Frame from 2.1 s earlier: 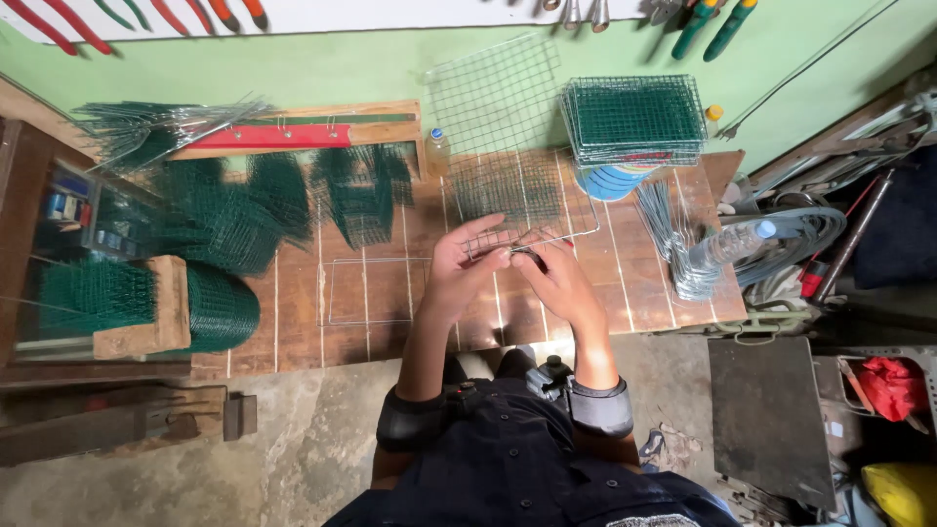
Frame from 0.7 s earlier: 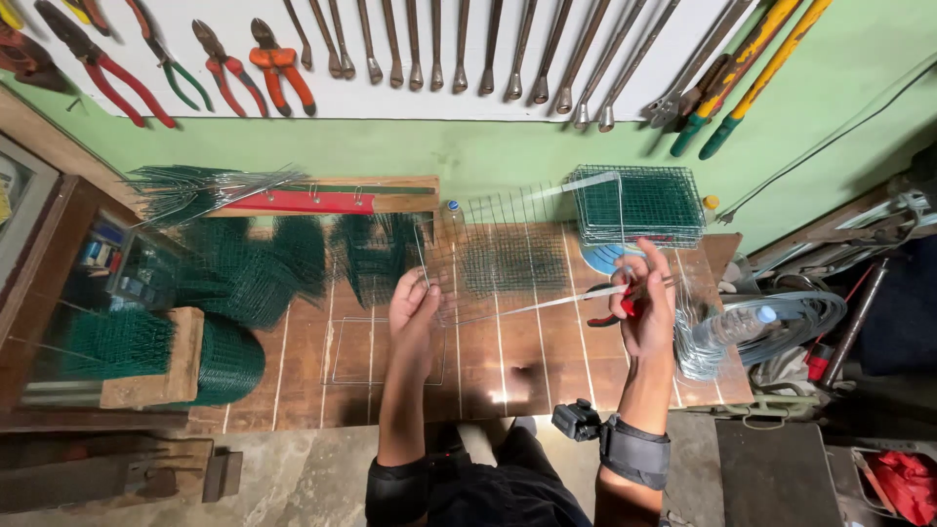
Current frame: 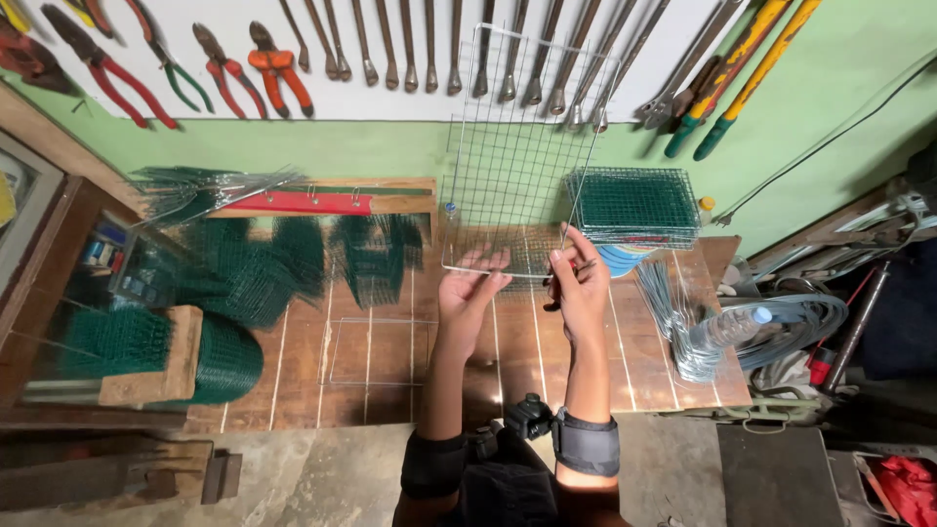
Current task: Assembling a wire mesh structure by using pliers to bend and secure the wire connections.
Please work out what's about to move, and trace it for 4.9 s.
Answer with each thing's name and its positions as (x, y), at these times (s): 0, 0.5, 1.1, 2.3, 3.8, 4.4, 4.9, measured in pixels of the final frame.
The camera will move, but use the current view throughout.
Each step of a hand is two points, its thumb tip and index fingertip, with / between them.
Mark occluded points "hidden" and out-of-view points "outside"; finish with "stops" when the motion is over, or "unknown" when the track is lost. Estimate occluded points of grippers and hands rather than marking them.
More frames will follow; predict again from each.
wire mesh panel with metal frame: (527, 161) (543, 171) (548, 156) (544, 161) (566, 168) (582, 185) (499, 183)
small red-handled pliers: (568, 281) (586, 287) (598, 272) (606, 278) (612, 296) (618, 309) (591, 308)
left hand: (499, 274)/(488, 243) (514, 277)/(504, 250) (522, 268)/(516, 254) (544, 268)/(532, 247) (570, 277)/(560, 251) (567, 293)/(557, 269) (536, 285)/(516, 264)
right hand: (554, 254)/(564, 227) (576, 260)/(583, 233) (582, 248)/(592, 221) (563, 280)/(587, 243) (598, 273)/(636, 235) (589, 291)/(616, 249) (585, 288)/(582, 256)

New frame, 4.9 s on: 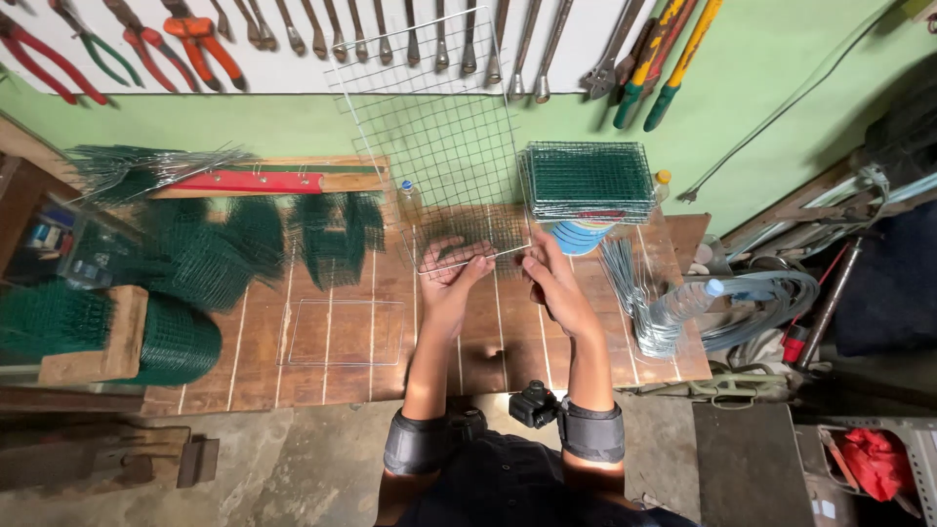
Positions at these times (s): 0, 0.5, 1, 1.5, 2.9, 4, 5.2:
wire mesh panel with metal frame: (439, 154) (407, 158) (399, 157) (420, 172) (479, 203) (490, 192) (474, 164)
small red-handled pliers: (536, 281) (497, 290) hidden hidden (513, 268) (518, 273) (520, 273)
left hand: (480, 259)/(462, 238) (469, 256)/(444, 239) (466, 255)/(450, 236) (466, 257)/(455, 238) (470, 270)/(470, 249) (484, 271)/(481, 247) (492, 278)/(488, 248)
right hand: (528, 261)/(529, 229) (486, 265)/(472, 263) (481, 259)/(475, 276) (482, 259)/(483, 280) (484, 283)/(488, 265) (498, 282)/(503, 268) (503, 275)/(506, 275)

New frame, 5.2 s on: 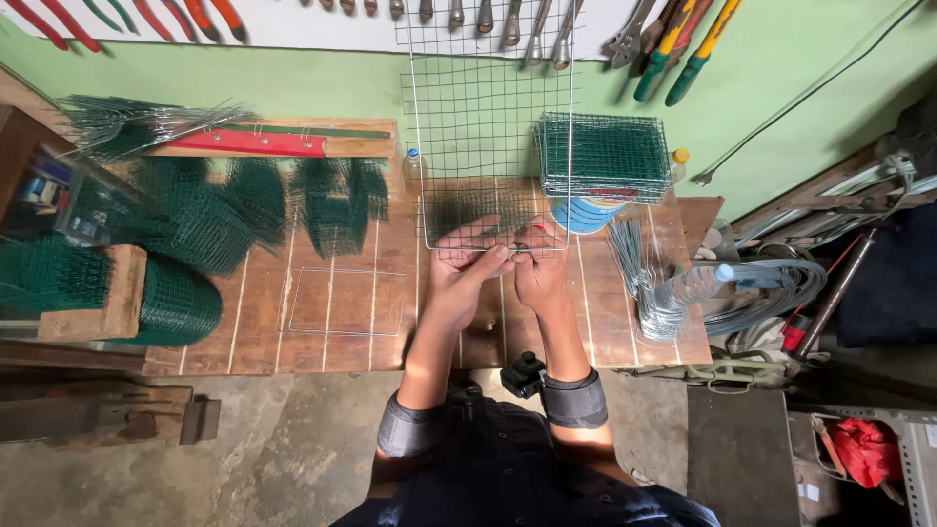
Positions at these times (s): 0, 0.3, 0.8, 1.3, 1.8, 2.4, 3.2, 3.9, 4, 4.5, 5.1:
wire mesh panel with metal frame: (488, 129) (479, 122) (478, 130) (515, 130) (520, 133) (501, 124) (485, 123) (496, 127) (495, 126) (471, 106) (505, 123)
small red-handled pliers: (530, 246) (529, 250) (528, 258) (536, 263) (541, 261) (548, 249) (544, 244) (545, 247) (542, 245) (542, 236) (535, 256)
left hand: (501, 249)/(497, 219) (498, 247)/(490, 216) (500, 254)/(492, 222) (507, 265)/(510, 251) (516, 262)/(514, 238) (522, 251)/(511, 216) (519, 247)/(506, 216) (519, 254)/(509, 222) (518, 253)/(507, 222) (484, 239)/(478, 209) (443, 225)/(441, 210)
right hand: (512, 247)/(515, 247) (509, 250)/(514, 243) (511, 266)/(511, 249) (512, 277)/(515, 255) (535, 279)/(519, 254) (537, 256)/(533, 238) (529, 244)/(533, 237) (530, 248)/(528, 245) (528, 249)/(527, 245) (547, 249)/(539, 220) (522, 230)/(529, 216)

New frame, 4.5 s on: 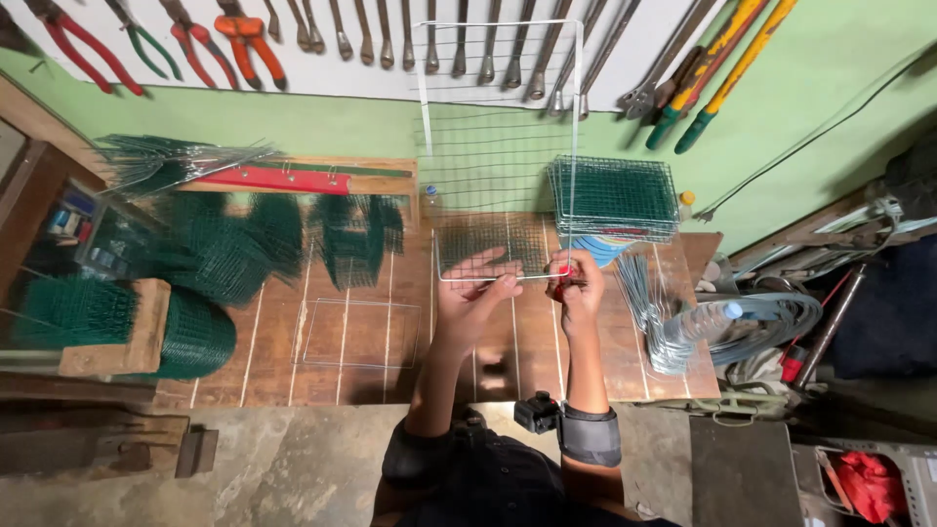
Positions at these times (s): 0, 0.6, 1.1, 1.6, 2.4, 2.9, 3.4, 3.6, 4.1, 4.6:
wire mesh panel with metal frame: (498, 154) (528, 168) (537, 156) (518, 160) (512, 156) (543, 147) (481, 152) (486, 151) (503, 151) (597, 214)
small red-handled pliers: (564, 275) (555, 294) (570, 284) (551, 281) (541, 291) (534, 294) (522, 303) (509, 309) (510, 311) (504, 304)
left hand: (509, 279)/(502, 249) (467, 264)/(464, 249) (492, 268)/(491, 236) (494, 269)/(493, 231) (492, 272)/(490, 233) (498, 274)/(504, 242) (481, 267)/(475, 233) (479, 265)/(475, 230) (486, 269)/(485, 234) (481, 271)/(499, 256)
right hand: (570, 289)/(559, 259) (543, 269)/(548, 255) (565, 253)/(577, 234) (522, 279)/(581, 227) (514, 277)/(572, 238) (515, 274)/(555, 252) (530, 265)/(521, 257) (507, 278)/(496, 286) (504, 276)/(492, 284) (505, 270)/(498, 292)

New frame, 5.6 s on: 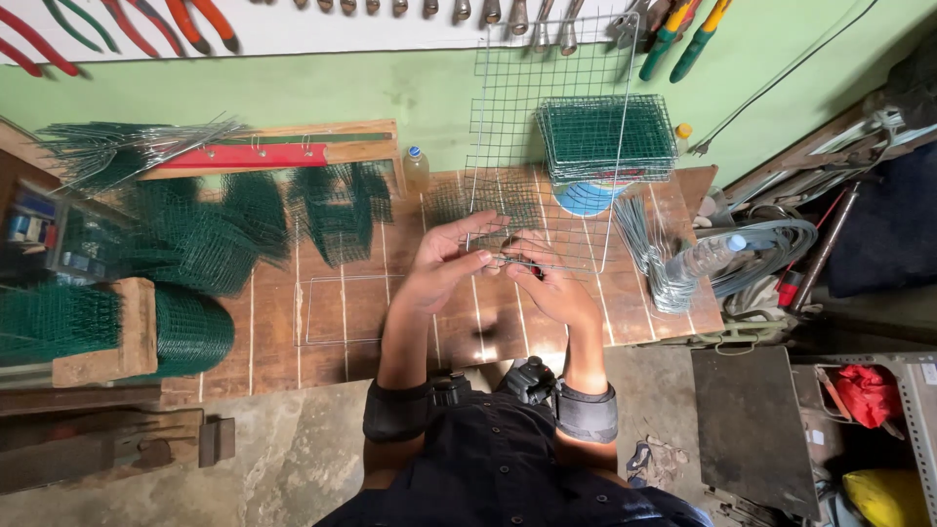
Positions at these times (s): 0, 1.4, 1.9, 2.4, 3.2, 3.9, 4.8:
wire mesh panel with metal frame: (548, 154) (577, 174) (591, 179) (596, 186) (581, 165) (592, 177) (570, 156)
small red-handled pliers: (527, 265) (539, 279) (540, 283) (542, 283) (538, 279) (544, 286) (539, 278)
left hand: (486, 258)/(495, 214) (501, 275)/(512, 227) (501, 280)/(518, 233) (504, 280)/(524, 236) (498, 278)/(510, 231) (507, 282)/(522, 235) (503, 275)/(510, 231)
right hand: (509, 271)/(505, 255) (513, 292)/(514, 271) (511, 304)/(514, 276) (512, 305)/(515, 276) (505, 292)/(512, 270) (513, 297)/(519, 277) (512, 285)/(513, 268)

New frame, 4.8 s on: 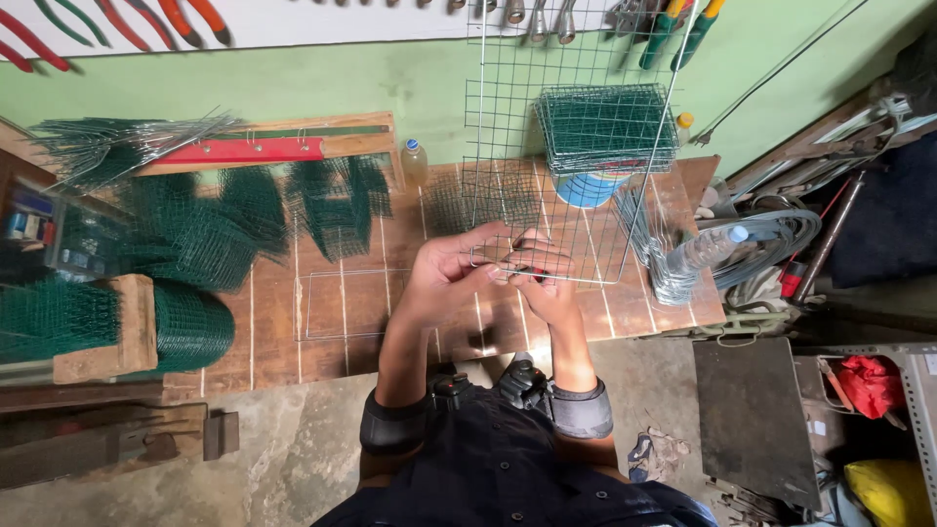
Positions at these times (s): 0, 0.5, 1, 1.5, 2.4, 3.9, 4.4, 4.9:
wire mesh panel with metal frame: (564, 146) (550, 128) (550, 113) (535, 97) (543, 113) (585, 142) (595, 144) (588, 142)
small red-handled pliers: (533, 272) (532, 266) (562, 258) (539, 249) (527, 262) (544, 273) stops
left hand: (496, 269)/(503, 224) (490, 260)/(497, 218) (485, 242)/(486, 194) (487, 241)/(485, 196) (484, 250)/(480, 201) (505, 266)/(505, 213) (507, 268)/(513, 227) (506, 270)/(510, 216)
right hand: (506, 280)/(507, 262) (505, 266)/(501, 253) (531, 266)/(546, 245) (529, 256)/(524, 238) (505, 260)/(499, 248) (523, 278)/(521, 258) (524, 285)/(518, 268) (517, 280)/(511, 271)

